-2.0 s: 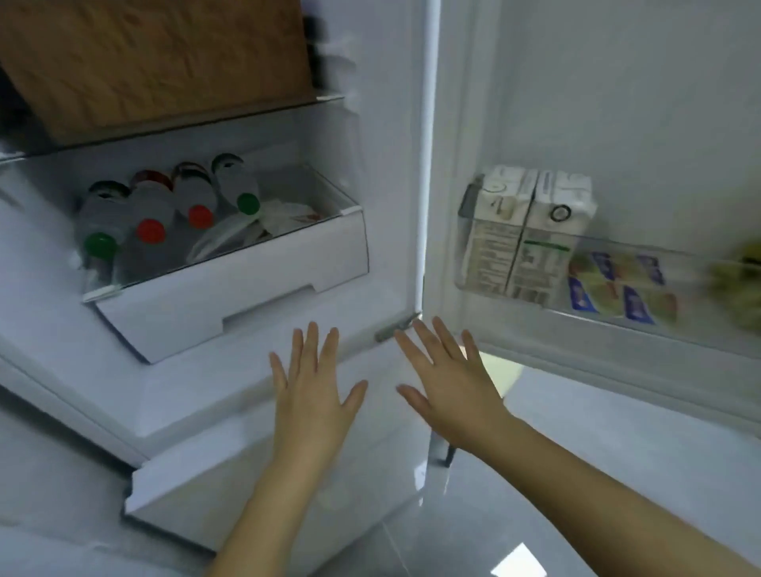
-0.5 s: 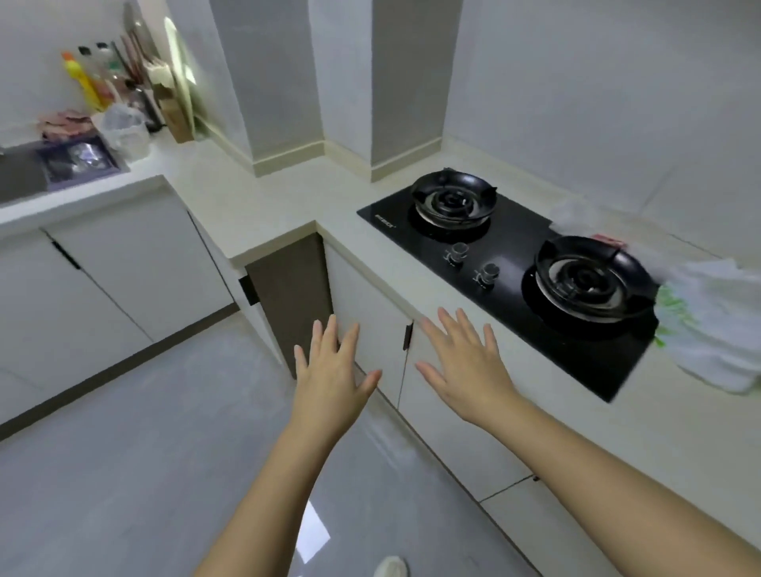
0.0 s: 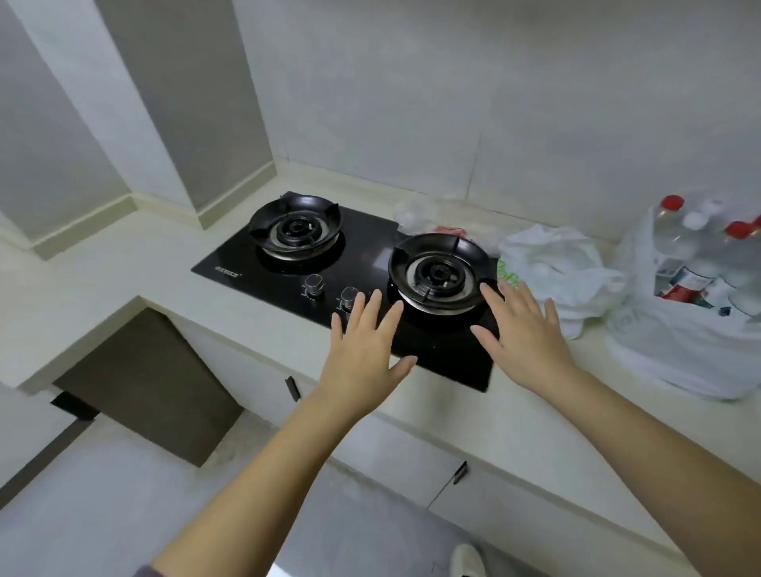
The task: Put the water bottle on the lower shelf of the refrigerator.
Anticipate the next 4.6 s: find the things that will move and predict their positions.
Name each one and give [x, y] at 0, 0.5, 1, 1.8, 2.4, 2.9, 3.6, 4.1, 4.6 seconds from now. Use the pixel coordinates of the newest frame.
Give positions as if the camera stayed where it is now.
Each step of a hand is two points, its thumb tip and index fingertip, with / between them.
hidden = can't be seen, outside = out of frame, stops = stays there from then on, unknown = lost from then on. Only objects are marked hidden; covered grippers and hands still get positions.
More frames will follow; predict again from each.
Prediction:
white-capped bottle with orange and white label: [678, 247] [678, 247] [678, 247] [678, 254] [682, 265] [679, 233] [512, 288] [479, 359] [473, 363]
green-capped water bottle with green and white label: hidden outside outside outside outside outside [615, 277] [578, 331] [568, 330]
left hand: [413, 350]/[397, 294] [586, 275]/[578, 228] [686, 259]/[687, 219] [708, 239]/[712, 213] [733, 219]/[706, 213] [723, 161]/[694, 164] [532, 224]/[511, 230] [485, 311]/[469, 316] [483, 327]/[463, 328]
right hand: [475, 322]/[486, 282] [645, 246]/[663, 218] outside outside outside outside [569, 224]/[589, 229] [536, 292]/[561, 293] [534, 298]/[558, 299]

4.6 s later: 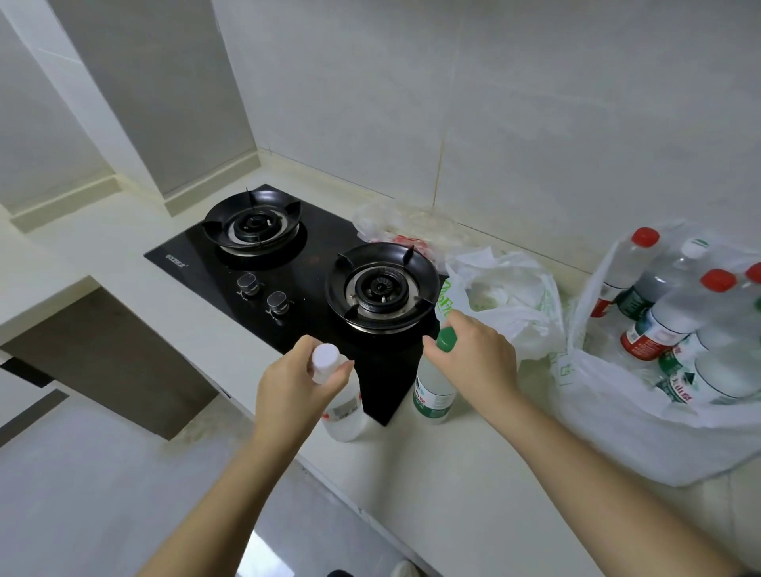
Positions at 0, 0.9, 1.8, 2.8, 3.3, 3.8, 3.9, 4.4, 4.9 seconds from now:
white-capped bottle with orange and white label: [340, 399] [333, 404] [276, 403] hidden hidden hidden hidden hidden hidden
green-capped water bottle with green and white label: [436, 381] [442, 379] [420, 362] outside hidden hidden hidden hidden hidden
left hand: [348, 362]/[325, 360] [365, 424]/[319, 391] [327, 421]/[285, 402] outside unknown
right hand: [426, 334]/[454, 339] [413, 415]/[439, 372] [390, 404]/[411, 370] outside unknown

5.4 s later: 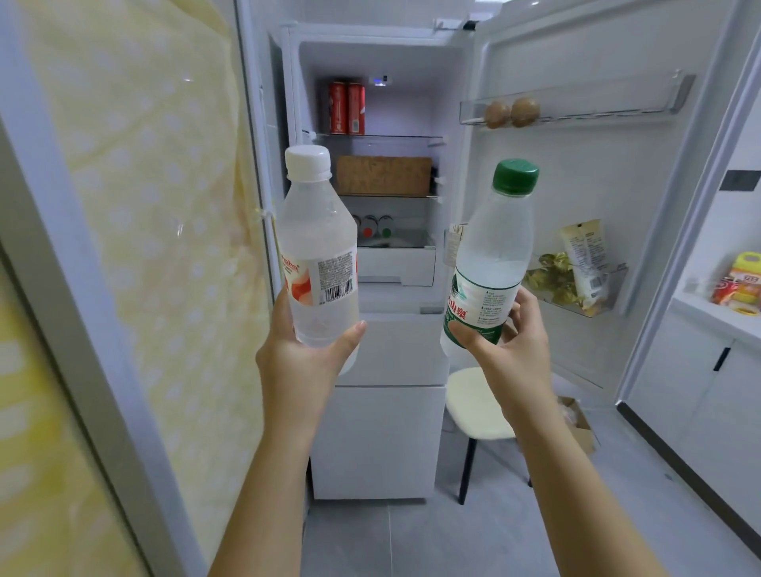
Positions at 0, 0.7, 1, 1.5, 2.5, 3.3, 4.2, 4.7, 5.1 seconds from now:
white-capped bottle with orange and white label: [320, 259] [315, 238] [335, 233] [359, 221] [351, 224] [360, 249] stops
green-capped water bottle with green and white label: [489, 268] [445, 250] [433, 238] [425, 222] [391, 219] [389, 246] [384, 239] [393, 202] [402, 212]
left hand: [363, 324]/[309, 277] [349, 293]/[309, 258] [359, 280]/[323, 250] [375, 261]/[351, 240] [364, 252]/[348, 241] [372, 276]/[358, 265] [368, 229]/[364, 234] stops
right hand: [449, 328]/[491, 277] [420, 306]/[453, 267] [412, 286]/[439, 255] [409, 262]/[429, 236] [385, 252]/[400, 236] [384, 278]/[398, 265] [388, 233]/[394, 236] [404, 191]/[409, 194] [412, 219]/[418, 216]

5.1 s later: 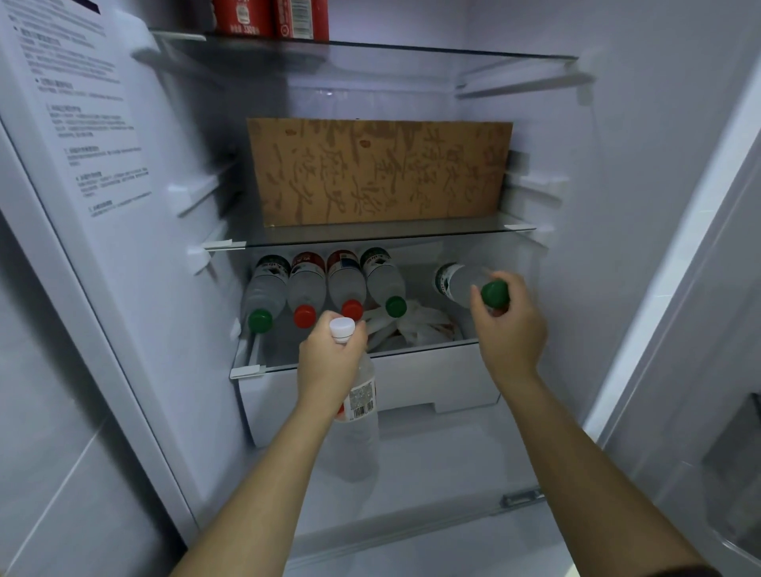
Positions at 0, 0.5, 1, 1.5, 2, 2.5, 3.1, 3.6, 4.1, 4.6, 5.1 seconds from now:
white-capped bottle with orange and white label: [354, 402] [354, 397] [423, 323] [453, 282] [426, 288] [426, 284] [429, 287] [446, 296] hidden hidden hidden
green-capped water bottle with green and white label: [466, 285] [446, 273] [452, 271] [457, 269] [457, 270] [451, 269] [454, 268] [479, 287] hidden hidden hidden
left hand: [360, 321]/[351, 336] [362, 330]/[350, 343] [422, 277]/[418, 292] [467, 265]/[465, 276] [433, 311]/[430, 275] [453, 307]/[429, 266] [448, 303]/[426, 259] [495, 437]/[473, 389] outside unknown
right hand: [475, 287]/[488, 277] [455, 299]/[467, 271] [459, 299]/[475, 274] [459, 299]/[477, 273] [458, 301]/[477, 275] [455, 295]/[471, 264] [457, 316]/[484, 277] [510, 486]/[522, 431] outside unknown

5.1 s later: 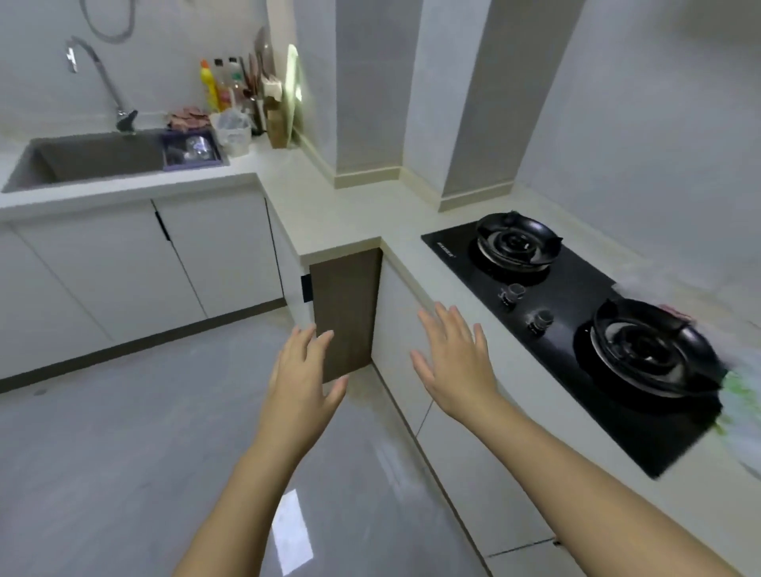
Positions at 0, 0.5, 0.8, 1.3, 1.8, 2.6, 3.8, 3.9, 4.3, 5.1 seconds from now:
red-capped water bottle with red and white label: hidden outside outside outside outside outside [653, 426] [632, 434] [610, 429] [587, 421]
left hand: [344, 373]/[328, 330] [591, 361]/[596, 315] outside outside outside outside outside/[750, 392] [735, 404]/[720, 399] [698, 405]/[681, 394] [648, 461]/[606, 399]
right hand: [415, 345]/[424, 303] [657, 356]/[677, 325] outside outside outside outside outside outside outside [699, 496]/outside

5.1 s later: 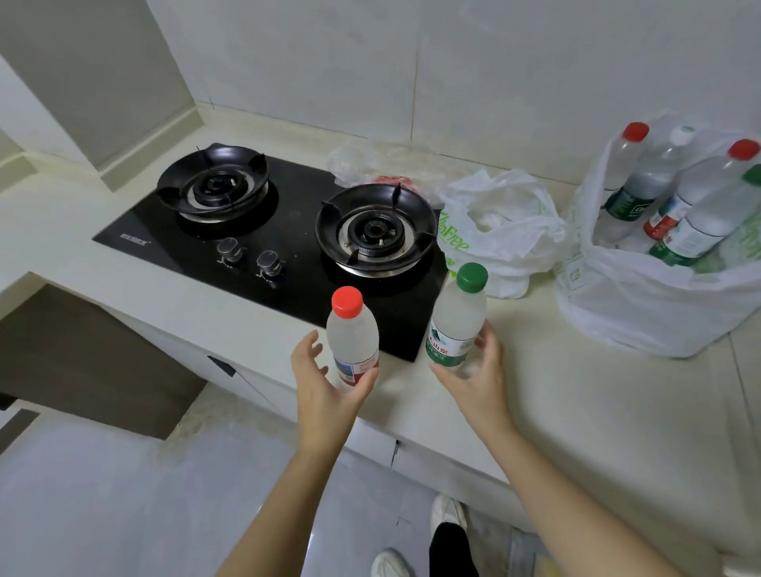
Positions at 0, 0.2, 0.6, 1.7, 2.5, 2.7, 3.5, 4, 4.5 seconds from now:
red-capped water bottle with red and white label: [353, 340] [353, 340] [352, 339] outside hidden hidden hidden hidden hidden
green-capped water bottle with green and white label: [455, 321] [457, 320] [457, 320] [366, 142] outside hidden hidden hidden hidden
left hand: [377, 371]/[320, 332] [383, 369]/[337, 329] [381, 368]/[344, 342] [163, 291]/[32, 248] unknown
right hand: [431, 367]/[475, 319] [428, 360]/[460, 324] [429, 360]/[454, 329] [323, 269]/[360, 188] outside unknown

